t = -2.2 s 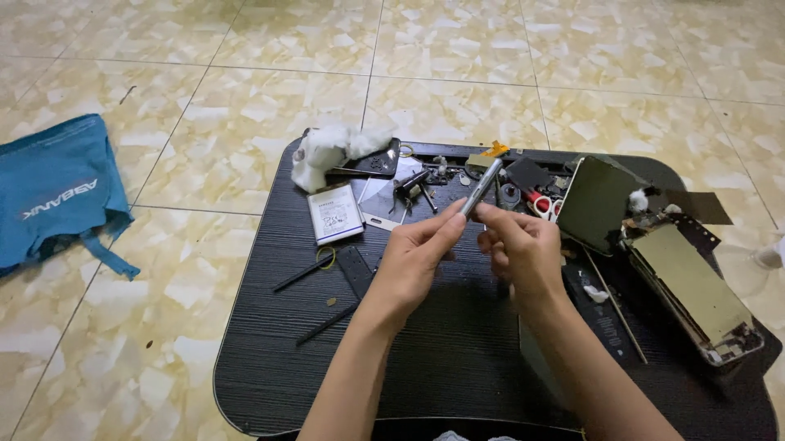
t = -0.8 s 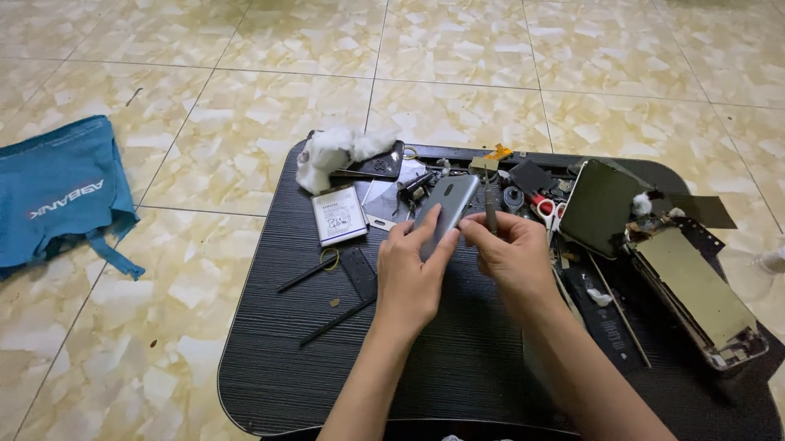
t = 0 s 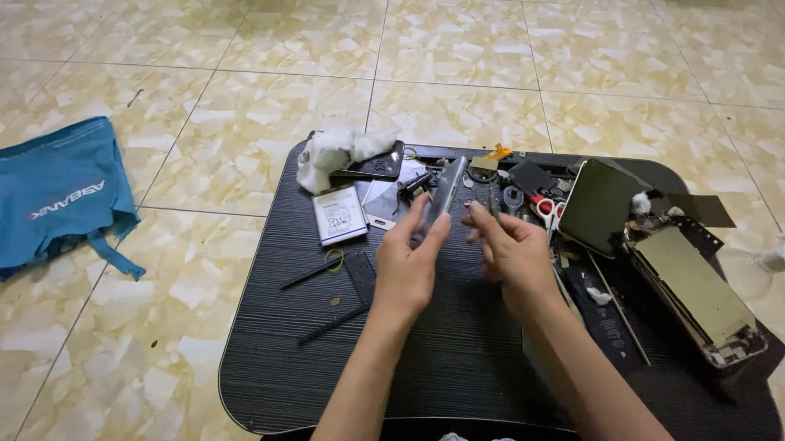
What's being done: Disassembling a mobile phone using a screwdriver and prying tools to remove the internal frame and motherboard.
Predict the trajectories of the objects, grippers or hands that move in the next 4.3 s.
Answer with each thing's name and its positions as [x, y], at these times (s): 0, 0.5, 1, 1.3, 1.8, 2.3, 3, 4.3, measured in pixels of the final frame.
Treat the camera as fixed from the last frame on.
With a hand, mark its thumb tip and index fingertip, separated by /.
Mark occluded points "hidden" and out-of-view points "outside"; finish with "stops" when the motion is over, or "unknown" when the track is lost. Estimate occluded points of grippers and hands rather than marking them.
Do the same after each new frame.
gray phone inner frame with motherboard: [443, 200] [460, 241] [466, 251] [466, 252] [471, 256] [470, 263] [468, 267] [454, 263]
small precision screwdriver: [494, 206] [488, 214] [504, 216] [504, 217] [509, 220] [505, 225] [502, 227] [495, 222]
left hand: [449, 215]/[432, 197] [427, 219]/[457, 221] [431, 221]/[429, 211] [429, 223]/[428, 213] [431, 230]/[441, 224] [427, 218]/[441, 218] [416, 218]/[434, 223] [422, 218]/[408, 190]
right hand: [476, 209]/[469, 229] [469, 218]/[467, 230] [479, 222]/[478, 238] [481, 222]/[482, 241] [486, 223]/[488, 239] [480, 231]/[481, 244] [476, 234]/[475, 246] [466, 237]/[465, 249]

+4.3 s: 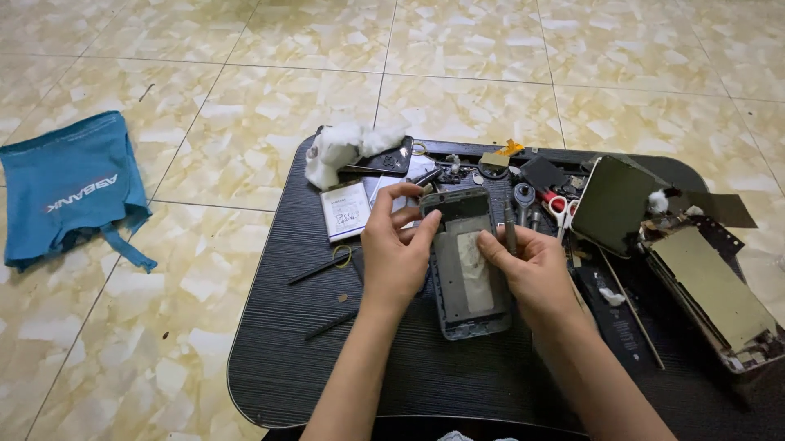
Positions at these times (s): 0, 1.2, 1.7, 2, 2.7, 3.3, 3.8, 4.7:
gray phone inner frame with motherboard: [466, 263] [462, 278] stops
small precision screwdriver: [509, 223] [501, 246] [498, 248] [497, 242] stops
left hand: [435, 218]/[421, 190] [425, 213]/[423, 215] [419, 221]/[416, 224] [420, 224]/[415, 225] [423, 223]/[419, 222] [420, 226]/[418, 223] [423, 226]/[423, 216] [419, 223]/[420, 214]
right hand: [479, 238]/[478, 250] [470, 248]/[475, 267] stops

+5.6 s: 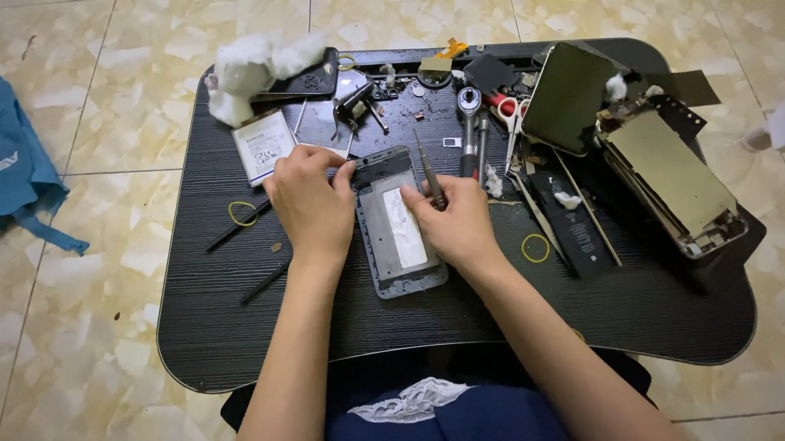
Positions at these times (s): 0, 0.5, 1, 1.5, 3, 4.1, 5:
gray phone inner frame with motherboard: [399, 223] [399, 225] [399, 225] [398, 225] [398, 230] [387, 210] [324, 184]
small precision screwdriver: [430, 178] [430, 178] [430, 179] [431, 179] [430, 182] [439, 166] [383, 111]
left hand: [351, 166]/[348, 168] [351, 163]/[347, 170] [350, 166]/[343, 176] [327, 180]/[342, 176] [345, 171]/[341, 175] [304, 133]/[387, 136] [291, 59]/[366, 146]
right hand: [402, 193]/[412, 208] [402, 193]/[412, 210] [404, 192]/[412, 209] [406, 194]/[413, 212] [404, 197]/[413, 214] [398, 172]/[402, 194] [391, 134]/[378, 132]

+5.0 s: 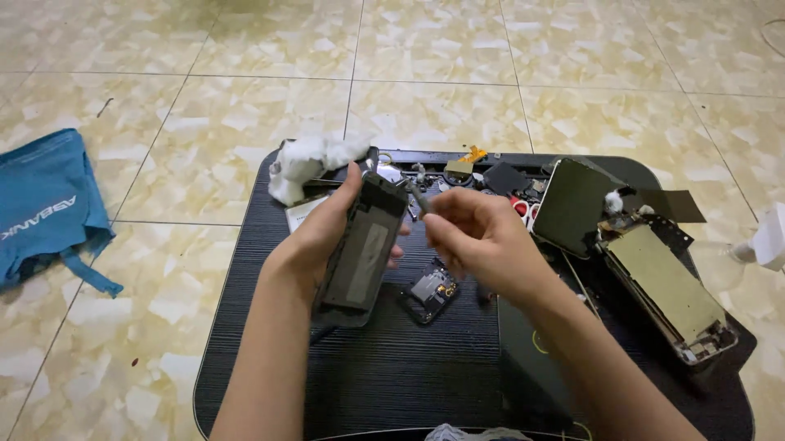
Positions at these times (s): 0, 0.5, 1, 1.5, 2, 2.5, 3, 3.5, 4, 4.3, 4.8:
gray phone inner frame with motherboard: [364, 251] [359, 270] [362, 262] [359, 259] [363, 253] [372, 267] [374, 267] [374, 271] [380, 278] stops
small precision screwdriver: [421, 200] [404, 213] [410, 209] [414, 210] [422, 206] [438, 225] [441, 230] [450, 227] [449, 224] [440, 224] [449, 228]
left hand: [352, 154]/[401, 220] [347, 166]/[409, 224] [357, 176]/[401, 232] [371, 171]/[394, 231] [392, 170]/[396, 223] [403, 204]/[394, 253] [407, 208]/[395, 254] [399, 202]/[403, 248] [395, 210]/[416, 248] stops
right hand: [427, 219]/[415, 214] [422, 224]/[412, 205] [429, 218]/[420, 204] [435, 222]/[424, 207] [443, 208]/[428, 233] [449, 229]/[438, 226] [452, 221]/[455, 257] [449, 243]/[450, 237] [452, 239]/[449, 226] [453, 222]/[444, 227] [447, 236]/[442, 218]

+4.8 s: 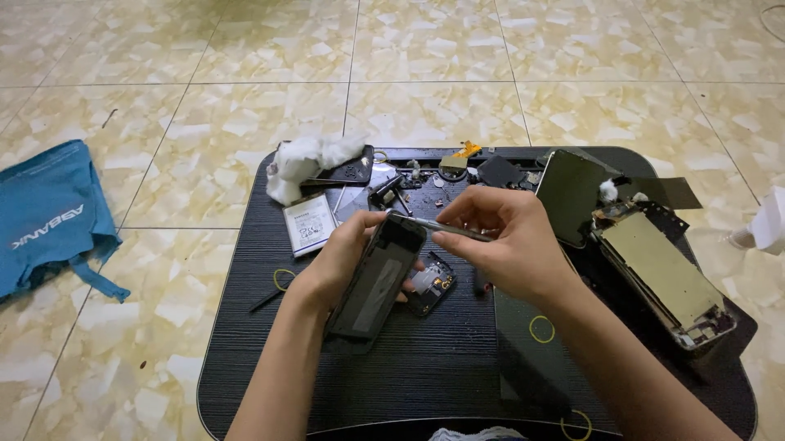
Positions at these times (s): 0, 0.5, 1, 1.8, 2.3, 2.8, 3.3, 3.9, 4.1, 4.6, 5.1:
gray phone inner frame with motherboard: [377, 282] [376, 270] [380, 275] [382, 270] [382, 270] [380, 271] [391, 280] [402, 287] [400, 285] [393, 281] [389, 261]
small precision screwdriver: [442, 228] [430, 224] [432, 229] [437, 226] [442, 225] [445, 226] [429, 213] [467, 192] [465, 191] [458, 203] [462, 200]
left hand: [384, 209]/[414, 244] [388, 206]/[405, 239] [397, 213]/[408, 262] [401, 217]/[415, 235] [403, 214]/[411, 243] [400, 214]/[407, 247] [394, 196]/[430, 241] [388, 200]/[446, 230] [374, 195]/[434, 220] [358, 195]/[428, 201] [336, 197]/[408, 187]
right hand: [440, 236]/[435, 218] [443, 217]/[441, 257] [440, 240]/[441, 245] [449, 229]/[451, 242] [455, 224]/[451, 244] [444, 236]/[443, 230] [447, 219]/[440, 225] [481, 199]/[466, 204] [481, 200]/[467, 200] [474, 211]/[459, 214] [475, 210]/[461, 216]

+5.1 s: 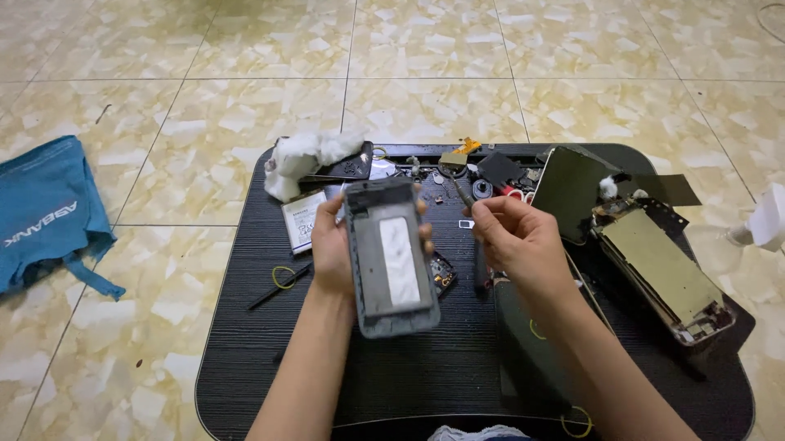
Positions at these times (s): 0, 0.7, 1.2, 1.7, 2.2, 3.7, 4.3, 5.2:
gray phone inner frame with motherboard: [390, 257] [375, 227] [378, 227] [377, 228] [408, 243] [415, 245] [418, 237] [491, 209]
gray phone back cover: hidden hidden hidden hidden [401, 246] [408, 245] [408, 238] [384, 233]
small precision screwdriver: [464, 196] [455, 223] [450, 224] [462, 226] [456, 215] [453, 193] [467, 192] hidden
left hand: [338, 193]/[410, 183] [307, 184]/[371, 155] [310, 185]/[372, 154] [307, 183]/[362, 169] [374, 172]/[395, 185] [380, 188]/[425, 202] [373, 195]/[424, 206] [305, 197]/[361, 169]
right hand: [476, 207]/[463, 212] [466, 229]/[452, 238] [462, 229]/[445, 241] [447, 240]/[443, 249] [415, 237]/[442, 253] [404, 249]/[446, 230] [416, 243]/[455, 229] [530, 180]/[485, 185]

